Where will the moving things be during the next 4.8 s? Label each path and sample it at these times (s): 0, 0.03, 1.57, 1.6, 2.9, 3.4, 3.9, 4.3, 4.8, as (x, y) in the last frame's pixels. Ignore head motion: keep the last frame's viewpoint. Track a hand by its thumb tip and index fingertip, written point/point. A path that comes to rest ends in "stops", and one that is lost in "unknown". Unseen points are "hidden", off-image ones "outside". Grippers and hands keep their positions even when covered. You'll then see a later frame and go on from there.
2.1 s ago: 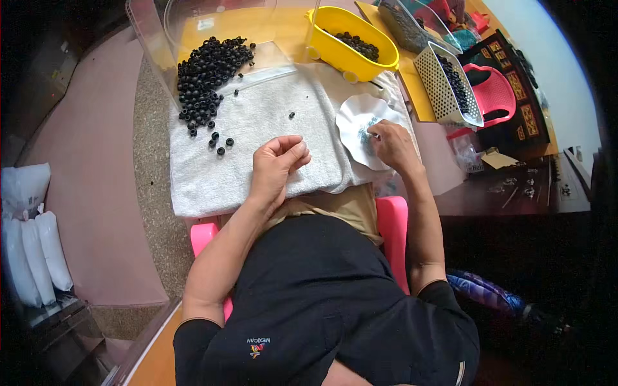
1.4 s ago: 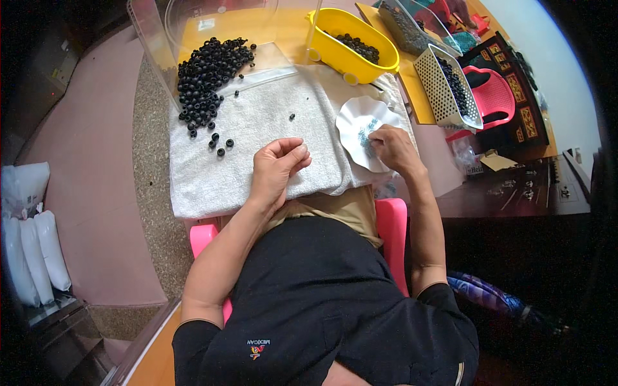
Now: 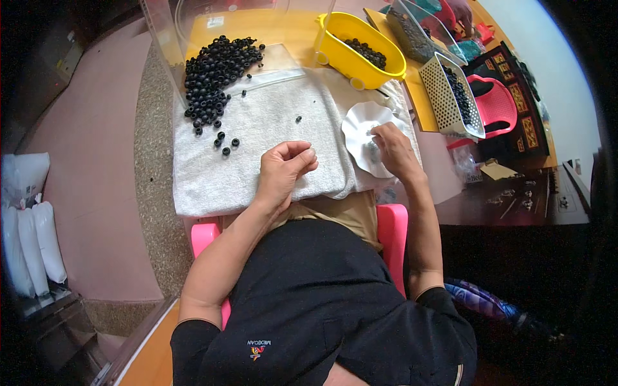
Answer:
left hand: (311, 152)/(310, 147) (311, 152)/(310, 147) (323, 160)/(326, 160) (323, 160)/(326, 160) (316, 153)/(317, 152) (314, 151)/(315, 148) (319, 155)/(319, 153) stops
right hand: (378, 138)/(375, 133) (378, 138)/(376, 133) (333, 158)/(332, 159) (333, 159)/(331, 160) (331, 163)/(334, 158) (326, 165)/(329, 161) (330, 156)/(332, 154) (329, 158)/(329, 159) (326, 158)/(326, 157)

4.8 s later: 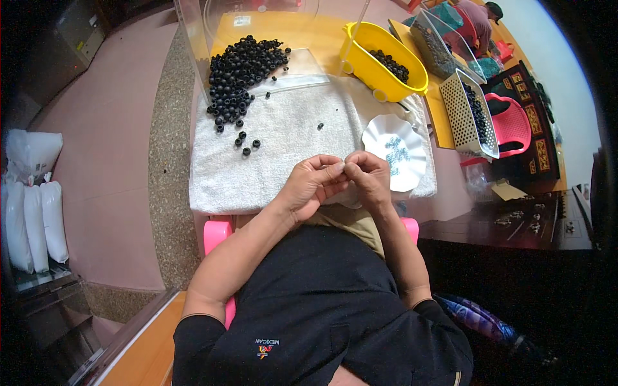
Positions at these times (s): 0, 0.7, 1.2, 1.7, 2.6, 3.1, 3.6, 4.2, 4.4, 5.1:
small black bead insert: (321, 126) (321, 126) hidden hidden hidden hidden (335, 144) (341, 154) (340, 156) (334, 153)
left hand: (338, 164)/(340, 163) (334, 157)/(333, 155) (326, 150)/(323, 148) (325, 149)/(322, 147) (322, 149)/(319, 148) (322, 149)/(319, 147) (330, 151)/(330, 145) (338, 159)/(334, 156) (340, 160)/(335, 157) (333, 156)/(328, 153)
right hand: (345, 167)/(345, 166) (345, 162)/(341, 155) (324, 129)/(323, 126) (325, 141)/(323, 138) (319, 150)/(313, 140) (322, 148)/(316, 139) (343, 147)/(335, 144) (347, 153)/(343, 150) (346, 155)/(342, 152) (345, 158)/(341, 149)

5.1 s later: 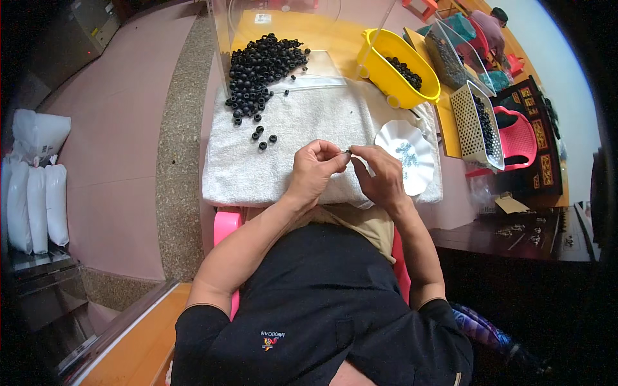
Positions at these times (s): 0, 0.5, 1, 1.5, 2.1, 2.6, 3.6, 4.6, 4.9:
small black bead insert: (348, 152) (353, 157) (356, 162) (355, 163) (353, 159) hidden hidden hidden hidden
large black bead: (273, 139) (273, 139) (273, 139) (273, 139) (273, 139) (273, 139) (273, 139) (275, 138) (304, 123)
left hand: (346, 156)/(341, 153) (351, 161)/(351, 157) (357, 168)/(355, 164) (356, 169)/(349, 164) (349, 162)/(343, 160) (352, 164)/(345, 163) (348, 155)/(345, 155) (343, 152)/(345, 152) (338, 150)/(342, 150)
right hand: (358, 158)/(355, 149) (360, 162)/(357, 158) (365, 163)/(360, 164) (363, 167)/(359, 164) (356, 169)/(358, 154) (353, 170)/(361, 154) (363, 100)/(363, 93) (283, 141)/(275, 133) (309, 130)/(303, 121)

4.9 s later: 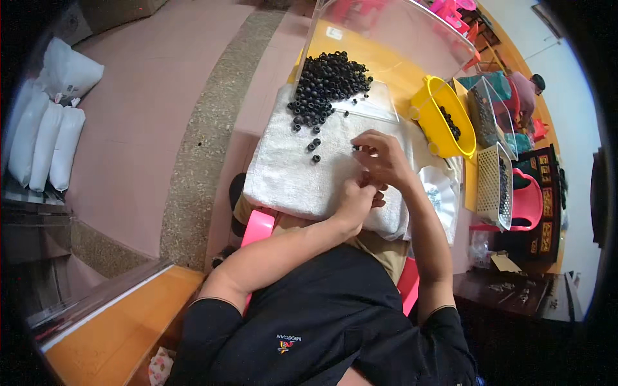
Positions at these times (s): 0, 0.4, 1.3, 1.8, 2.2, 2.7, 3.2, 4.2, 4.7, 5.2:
large black bead: (357, 148) (385, 178) (386, 183) hidden hidden hidden hidden (399, 199) hidden hidden
left hand: (380, 180)/(382, 181) (377, 173)/(380, 176) (379, 182)/(376, 175) (381, 184)/(377, 177) (384, 187)/(378, 180) (384, 187)/(379, 182) (383, 187)/(379, 183) (394, 201)/(394, 197) stops
right hand: (359, 155)/(355, 145) (386, 185)/(383, 174) (385, 192)/(393, 181) (405, 207)/(412, 199) (433, 221)/(433, 213) (429, 217)/(430, 214) (432, 217)/(432, 212) (401, 200)/(397, 198) stops

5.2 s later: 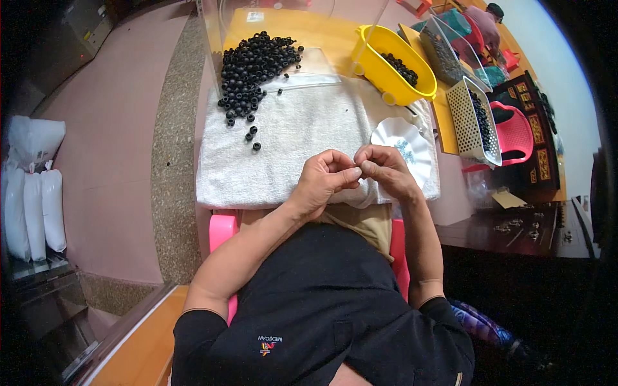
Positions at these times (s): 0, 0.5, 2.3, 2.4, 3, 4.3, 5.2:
small black bead insert: (279, 92) (279, 92) hidden hidden hidden (333, 140) (340, 146)
left hand: (355, 170)/(351, 165) (353, 166)/(351, 163) (329, 140)/(323, 136) (329, 140)/(323, 136) (328, 138)/(321, 136) (335, 146)/(334, 143) (338, 151)/(338, 147)
right hand: (362, 165)/(358, 167) (361, 164)/(360, 168) (283, 95)/(285, 93) (283, 95)/(286, 93) (304, 105)/(304, 104) (340, 144)/(339, 138) (347, 152)/(347, 148)

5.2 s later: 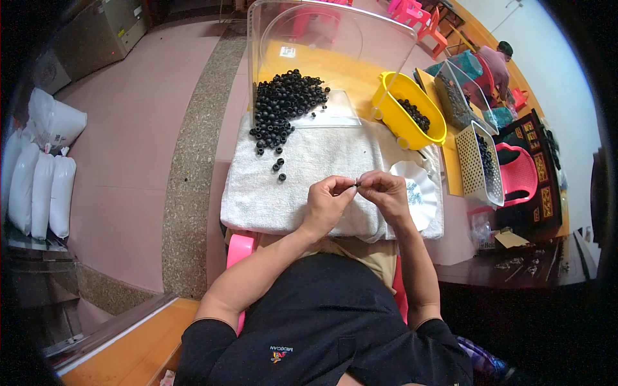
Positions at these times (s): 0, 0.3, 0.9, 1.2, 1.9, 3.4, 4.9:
large black bead: (280, 161) (280, 161) (280, 161) (280, 161) (280, 161) (280, 161) (321, 156)
left hand: (354, 189)/(355, 185) (357, 191)/(357, 186) (356, 189)/(356, 187) (355, 189)/(352, 187) (355, 190)/(350, 185) (351, 188)/(349, 186) (342, 181)/(344, 180)
right hand: (362, 190)/(362, 187) (364, 191)/(365, 187) (363, 192)/(360, 185) (358, 199)/(359, 184) (355, 198)/(359, 186) (363, 121)/(362, 115) (325, 164)/(322, 156)

